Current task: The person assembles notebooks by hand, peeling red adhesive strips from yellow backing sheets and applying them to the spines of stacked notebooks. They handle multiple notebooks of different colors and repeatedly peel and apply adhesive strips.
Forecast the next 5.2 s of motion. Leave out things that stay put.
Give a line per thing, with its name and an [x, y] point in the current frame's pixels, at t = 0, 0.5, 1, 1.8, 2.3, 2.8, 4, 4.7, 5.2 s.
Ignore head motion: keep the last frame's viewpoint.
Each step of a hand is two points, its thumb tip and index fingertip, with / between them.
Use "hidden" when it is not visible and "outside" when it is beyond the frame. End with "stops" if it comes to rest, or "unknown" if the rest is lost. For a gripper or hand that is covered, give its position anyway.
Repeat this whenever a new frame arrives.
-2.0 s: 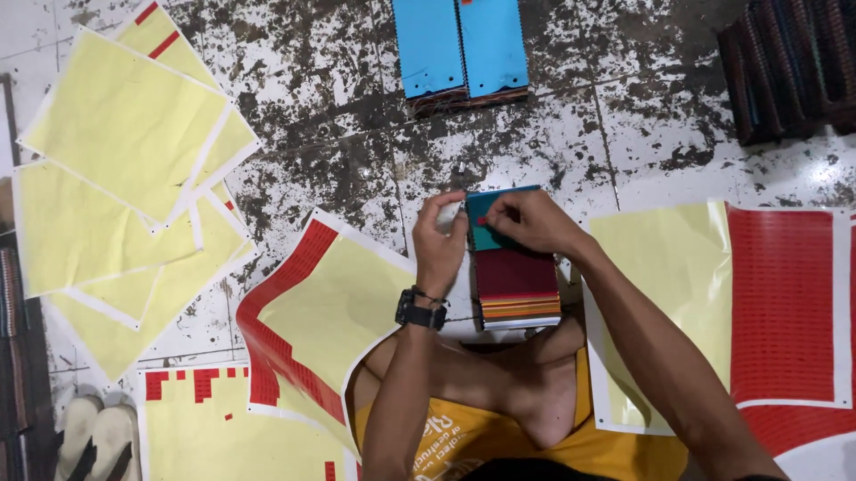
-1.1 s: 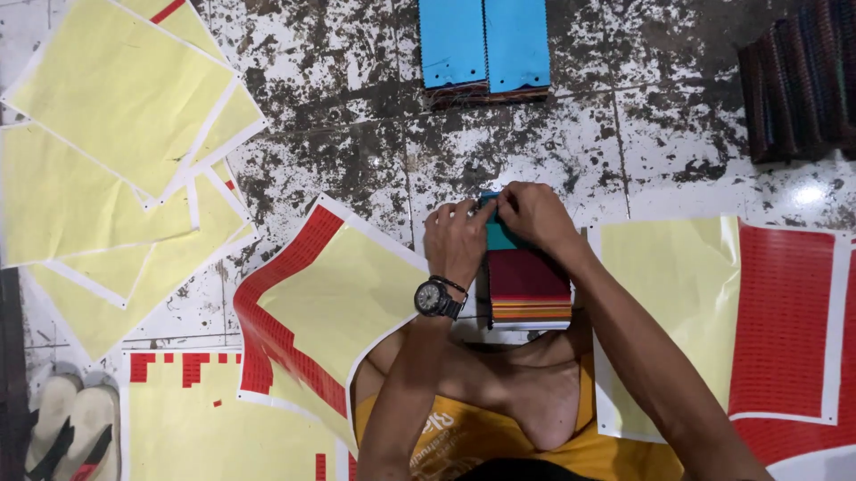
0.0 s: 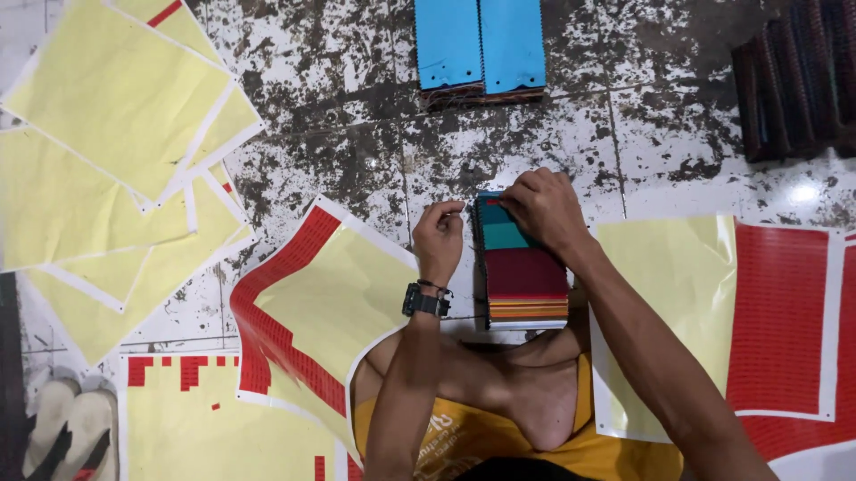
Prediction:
multicolored fabric swatch book: [523, 263] [521, 264] [521, 262] [521, 262] [521, 261] [519, 259] [521, 264] [508, 268] [496, 282]
small red sticker: hidden hidden [486, 223] [488, 201] [487, 208] [487, 215] stops
left hand: [452, 219]/[465, 207] [459, 182]/[468, 175] [475, 175]/[479, 169] [468, 210]/[482, 201] [469, 216]/[486, 203] [458, 232]/[465, 217] [448, 237]/[456, 231] [446, 245]/[455, 234] [341, 411]/[349, 392]
right hand: [505, 198]/[508, 196] [500, 240]/[496, 229] [499, 226]/[497, 226] [498, 204]/[498, 208] [510, 203]/[512, 181] [509, 200]/[508, 190] [519, 247]/[515, 235] [505, 278]/[505, 244] [408, 343]/[406, 326]

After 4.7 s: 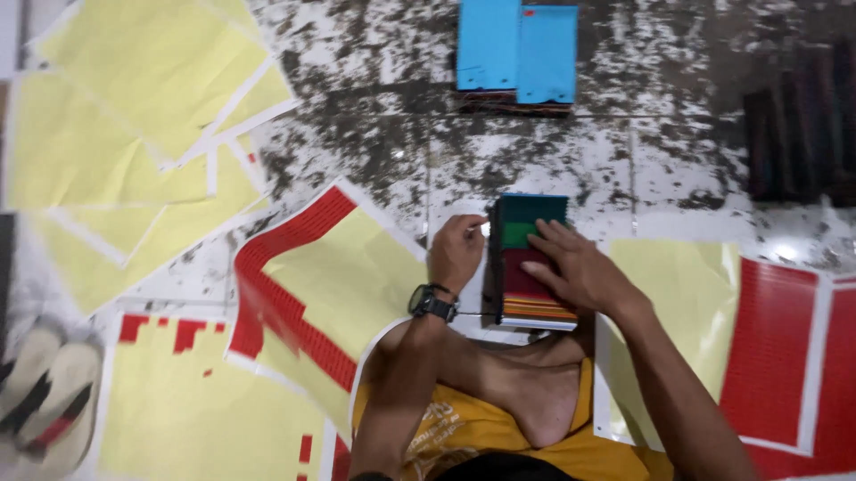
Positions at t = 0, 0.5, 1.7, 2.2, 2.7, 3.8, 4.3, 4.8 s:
multicolored fabric swatch book: [532, 262] [521, 275] stops
curled yellow sheet with T-shaped patch of red stickers: [328, 290] [328, 290] [346, 345] [360, 340] stops
left hand: [474, 232]/[484, 223] [368, 364]/[376, 348] [380, 448]/[360, 402] [353, 400]/[357, 380] [369, 396]/[365, 375] [376, 394]/[371, 383] stops
right hand: [529, 270]/[531, 239] [434, 313]/[435, 296] [385, 371]/[379, 336] [371, 367]/[367, 358] [361, 385]/[355, 369] [376, 388]/[369, 370] [379, 384]/[377, 375] [380, 380]/[380, 376]

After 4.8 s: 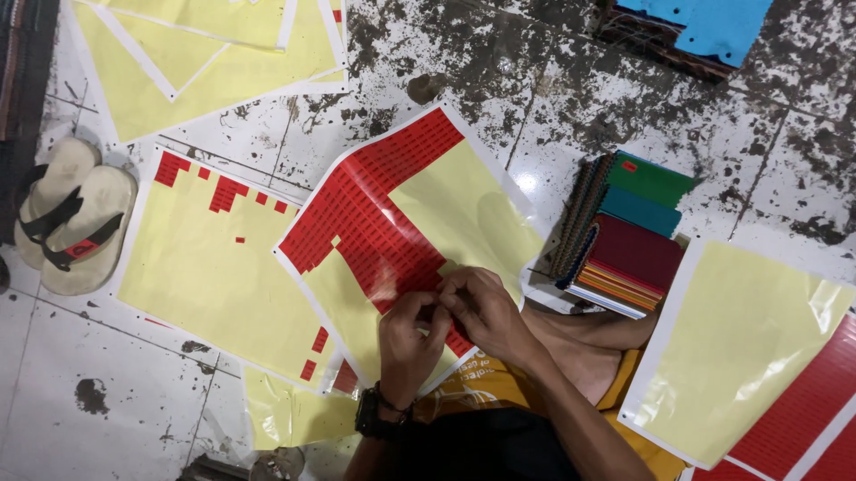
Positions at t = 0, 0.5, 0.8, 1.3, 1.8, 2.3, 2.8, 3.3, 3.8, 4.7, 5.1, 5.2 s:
left hand: [443, 312]/[439, 304] [438, 312]/[439, 305] [446, 310]/[440, 314] [442, 310]/[440, 319] [442, 311]/[441, 314] [446, 309]/[442, 309] [437, 306]/[439, 301] [442, 308]/[440, 283] [438, 308]/[436, 277] [414, 278]/[415, 263] [410, 265]/[413, 257] [410, 265]/[411, 256]
right hand: [447, 301]/[446, 297] [447, 299]/[442, 290] [445, 302]/[444, 299] [445, 300]/[441, 299] [444, 298]/[444, 300] [445, 294]/[446, 300] [454, 290]/[440, 285] [444, 297]/[445, 284] [466, 281]/[467, 278] [435, 260]/[448, 253] [432, 262]/[438, 262] [434, 261]/[438, 264]

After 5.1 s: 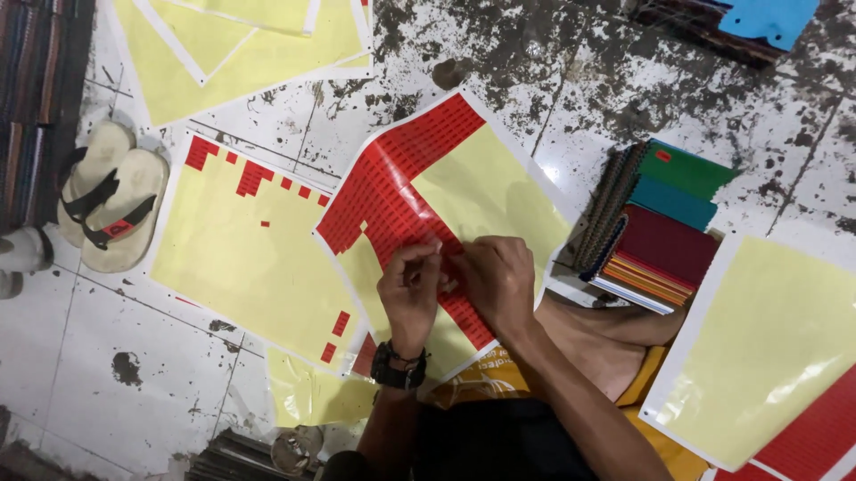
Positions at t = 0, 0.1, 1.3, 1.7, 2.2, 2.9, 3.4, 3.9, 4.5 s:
left hand: [435, 255]/[438, 247] [434, 255]/[436, 246] [434, 255]/[433, 247] [429, 258]/[427, 250] [428, 254]/[402, 232] [423, 252]/[411, 232] [437, 261]/[405, 227] [421, 253]/[383, 225] [420, 250]/[373, 223]
right hand: [456, 253]/[463, 253] [459, 252]/[463, 255] [460, 247]/[467, 236] [457, 244]/[456, 245] [454, 256]/[462, 224] [447, 245]/[453, 230] [451, 257]/[451, 242] [450, 234]/[448, 229] [439, 228]/[448, 220]

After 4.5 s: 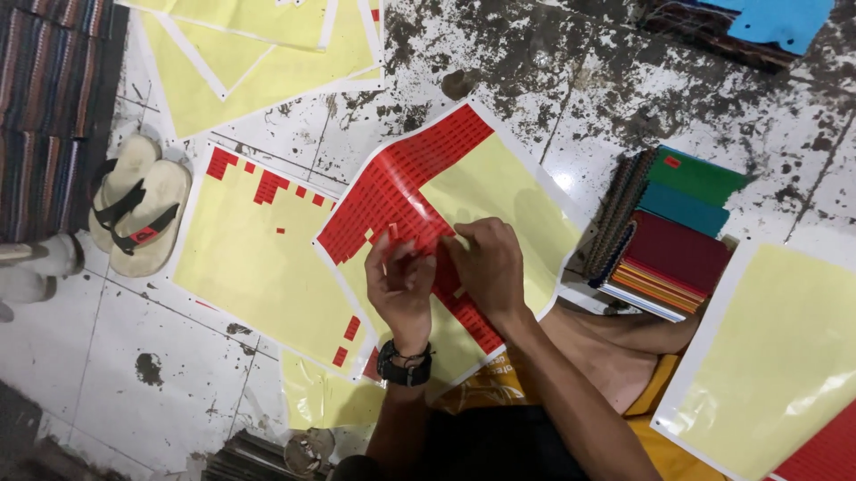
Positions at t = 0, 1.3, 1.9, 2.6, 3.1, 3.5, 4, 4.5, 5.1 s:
multicolored fabric swatch book: [669, 232] [669, 232] [669, 232] [679, 238] [685, 234] [700, 231] stops
small red sticker: hidden hidden [564, 248] [626, 196] [621, 199] [683, 175] [680, 176] [688, 162] [677, 155]
small red sticker: hidden hidden [569, 223] [633, 179] [630, 183] hidden hidden hidden hidden
small red sticker: hidden hidden [561, 198] [637, 162] [635, 166] hidden hidden hidden hidden
left hand: [431, 260]/[385, 234] [356, 258]/[356, 235] [540, 221]/[555, 207] [631, 171]/[632, 161] [629, 175]/[631, 166] [674, 139]/[687, 166] [674, 139]/[684, 167] [688, 136]/[685, 162] [648, 161]/[668, 156]
right hand: [450, 238]/[458, 230] [431, 256]/[444, 254] [609, 235]/[613, 214] [709, 182]/[711, 190] [705, 187]/[704, 165] [705, 188]/[697, 181] [696, 190]/[688, 186] [698, 175]/[691, 176] [687, 168]/[683, 168]

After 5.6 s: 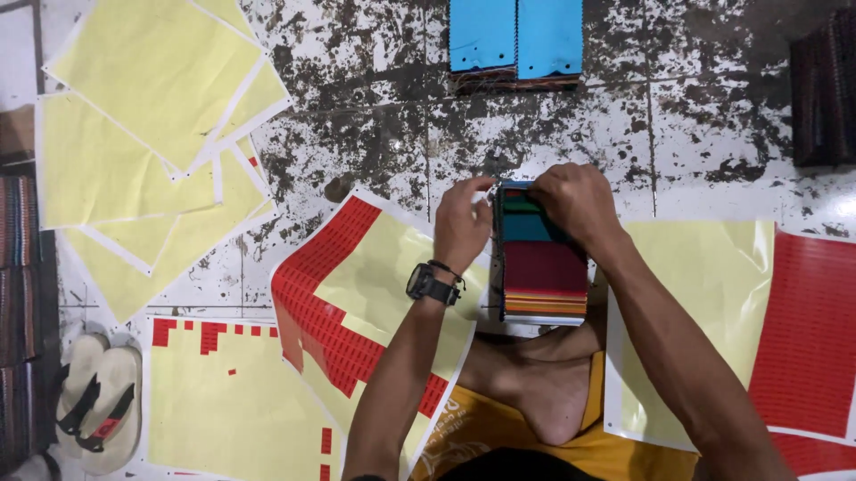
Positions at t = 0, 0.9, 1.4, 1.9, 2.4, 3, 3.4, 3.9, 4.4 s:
small red sticker: hidden hidden hidden hidden [509, 213] [511, 209] [517, 190] [516, 188] hidden
left hand: [480, 204]/[495, 181] [486, 205]/[494, 169] [487, 203]/[505, 194] [473, 204]/[481, 181] [488, 198]/[499, 181] [497, 197]/[506, 179] [485, 204]/[498, 194] [494, 206]/[507, 190] [482, 188]/[487, 168]
right hand: [537, 186]/[538, 191] [524, 203]/[525, 202] [523, 202]/[526, 197] [539, 189]/[545, 195] [528, 219]/[523, 216] [527, 218]/[524, 216] [530, 197]/[531, 199] [543, 194]/[540, 179] [532, 229]/[542, 221]

